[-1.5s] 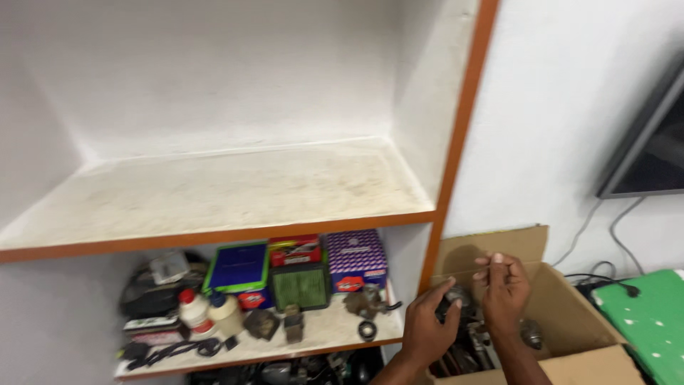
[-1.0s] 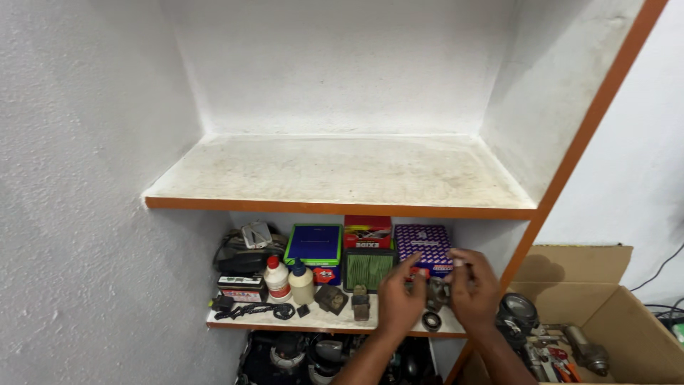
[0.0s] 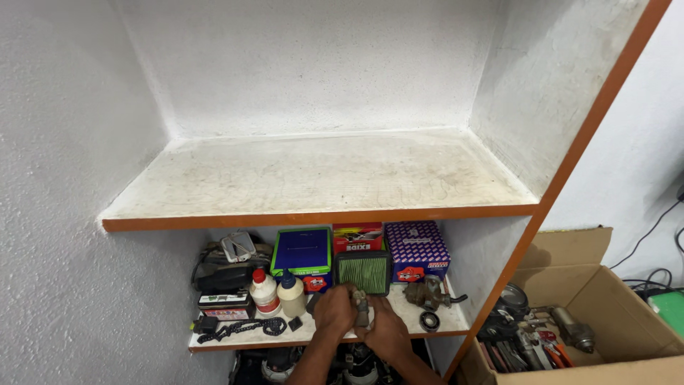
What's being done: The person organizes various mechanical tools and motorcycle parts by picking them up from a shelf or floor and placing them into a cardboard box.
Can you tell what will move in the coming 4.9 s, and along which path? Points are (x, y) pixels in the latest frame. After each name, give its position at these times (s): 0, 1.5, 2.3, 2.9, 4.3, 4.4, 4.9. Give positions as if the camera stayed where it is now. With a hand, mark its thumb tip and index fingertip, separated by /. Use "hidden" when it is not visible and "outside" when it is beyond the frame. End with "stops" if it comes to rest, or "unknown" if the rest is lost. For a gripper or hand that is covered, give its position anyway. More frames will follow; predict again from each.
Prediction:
rusty metal bracket part: (361, 308) (583, 322) (534, 315) (523, 318) hidden hidden hidden
left hand: (352, 305)/(355, 292) (552, 318)/(558, 302) (542, 328)/(542, 307) (540, 329)/(540, 307) (570, 322)/(575, 307) (571, 320)/(580, 305) (414, 293)/(417, 278)
right hand: (358, 334)/(369, 299) (583, 337)/(608, 315) (554, 328)/(551, 315) (546, 332)/(538, 320) (593, 284)/(588, 278) (598, 272)/(593, 264) (465, 269)/(460, 262)

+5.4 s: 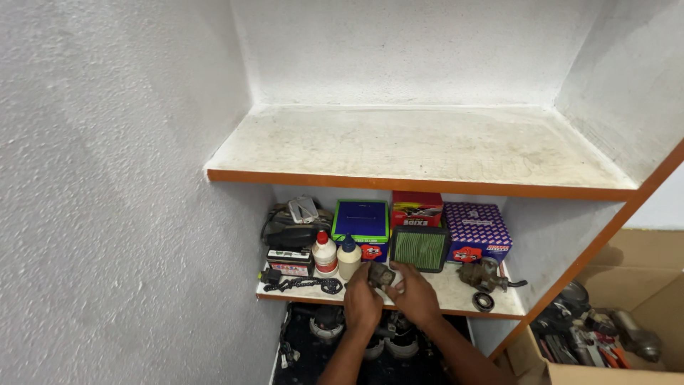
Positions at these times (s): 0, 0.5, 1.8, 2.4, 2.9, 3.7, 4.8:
dark blocky metal part: (381, 276) (386, 275) (648, 325) (616, 316) (592, 314) (603, 313) hidden
left hand: (369, 286)/(366, 261) (375, 285)/(371, 265) (636, 324)/(630, 303) (632, 346)/(617, 318) (628, 347)/(601, 312) (632, 344)/(619, 315) (593, 303)/(588, 275)
right hand: (384, 290)/(391, 263) (386, 290)/(395, 270) (680, 352)/outside (632, 331)/(633, 316) (613, 327)/(601, 314) (630, 314)/(615, 301) (643, 276)/(629, 275)

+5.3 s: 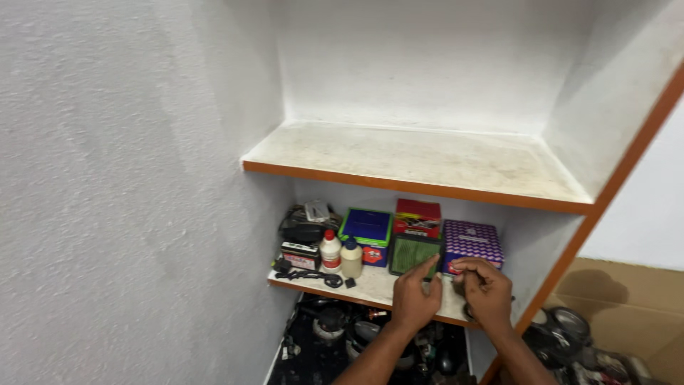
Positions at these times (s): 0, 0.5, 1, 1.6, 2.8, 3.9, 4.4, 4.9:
small black square piece: (349, 282) (348, 284) (377, 280) (488, 283) (615, 344) hidden hidden hidden
left hand: (437, 278)/(436, 254) (348, 283)/(340, 272) (366, 272)/(367, 272) (476, 267)/(484, 279) (602, 342)/(598, 350) (583, 382)/(594, 362) outside/(591, 380) (610, 346)/(609, 335)
right hand: (468, 269)/(457, 263) (372, 289)/(367, 283) (378, 280)/(379, 275) (480, 284)/(493, 266) (626, 347)/(630, 338) (616, 376)/(609, 364) (618, 377)/(614, 357) (639, 330)/(631, 322)

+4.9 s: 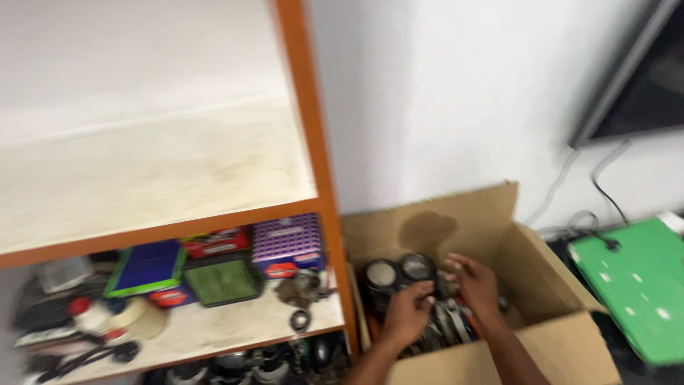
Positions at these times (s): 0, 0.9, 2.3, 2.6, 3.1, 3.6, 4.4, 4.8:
green pleated air filter: (223, 280) (223, 280) (212, 288) (212, 296) (216, 273) (260, 285) (376, 311) (437, 317)
left hand: (430, 298)/(430, 285) (215, 289)/(226, 269) (189, 317)/(178, 294) (190, 315)/(178, 290) (170, 294)/(202, 288) (200, 286)/(243, 277) (319, 302)/(334, 274) (394, 302)/(397, 275)
right hand: (456, 266)/(451, 258) (261, 264)/(246, 263) (222, 292)/(209, 261) (214, 293)/(212, 276) (222, 277)/(239, 270) (267, 322)/(271, 310) (428, 296)/(421, 277) (482, 325)/(479, 285)

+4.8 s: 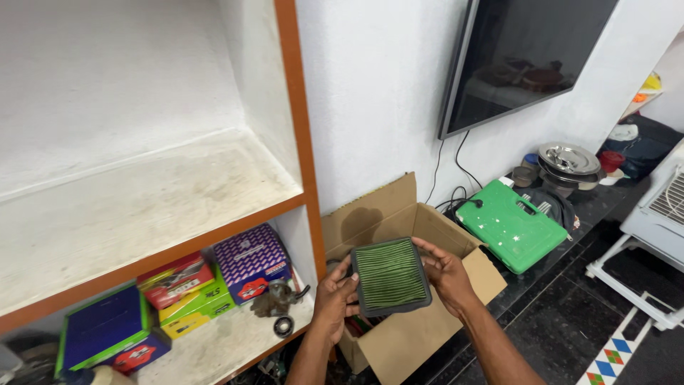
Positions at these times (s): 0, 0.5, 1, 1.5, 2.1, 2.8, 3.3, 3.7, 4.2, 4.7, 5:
green pleated air filter: (390, 276) (390, 250) (398, 258) (394, 263) (405, 254) stops
left hand: (359, 274)/(353, 257) (353, 258)/(374, 270) (391, 286)/(383, 277) (405, 290)/(380, 275) (405, 287)/(381, 274) (401, 272)/(388, 259) (381, 267)/(369, 251) (319, 286)/(310, 268) (158, 369)/(148, 354) outside outside
right hand: (420, 267)/(411, 242) (417, 248)/(414, 241) (415, 258)/(422, 261) (412, 264)/(417, 262) (424, 257)/(425, 257) (420, 250)/(416, 241) (386, 231)/(379, 230) (344, 239)/(335, 241) (199, 348)/(183, 349) outside outside

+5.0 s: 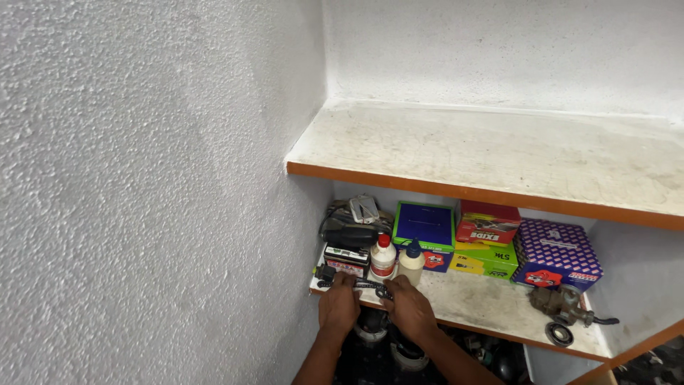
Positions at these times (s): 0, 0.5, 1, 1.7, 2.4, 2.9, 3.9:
dark metal chain: (367, 284) (387, 288) (504, 287) outside outside (661, 380) hidden
left hand: (357, 292)/(354, 279) (373, 285)/(367, 280) (500, 291)/(487, 283) outside outside/(683, 368) outside outside
right hand: (385, 302)/(386, 282) (393, 301)/(398, 289) (519, 308)/(532, 289) outside outside outside outside/(683, 373)

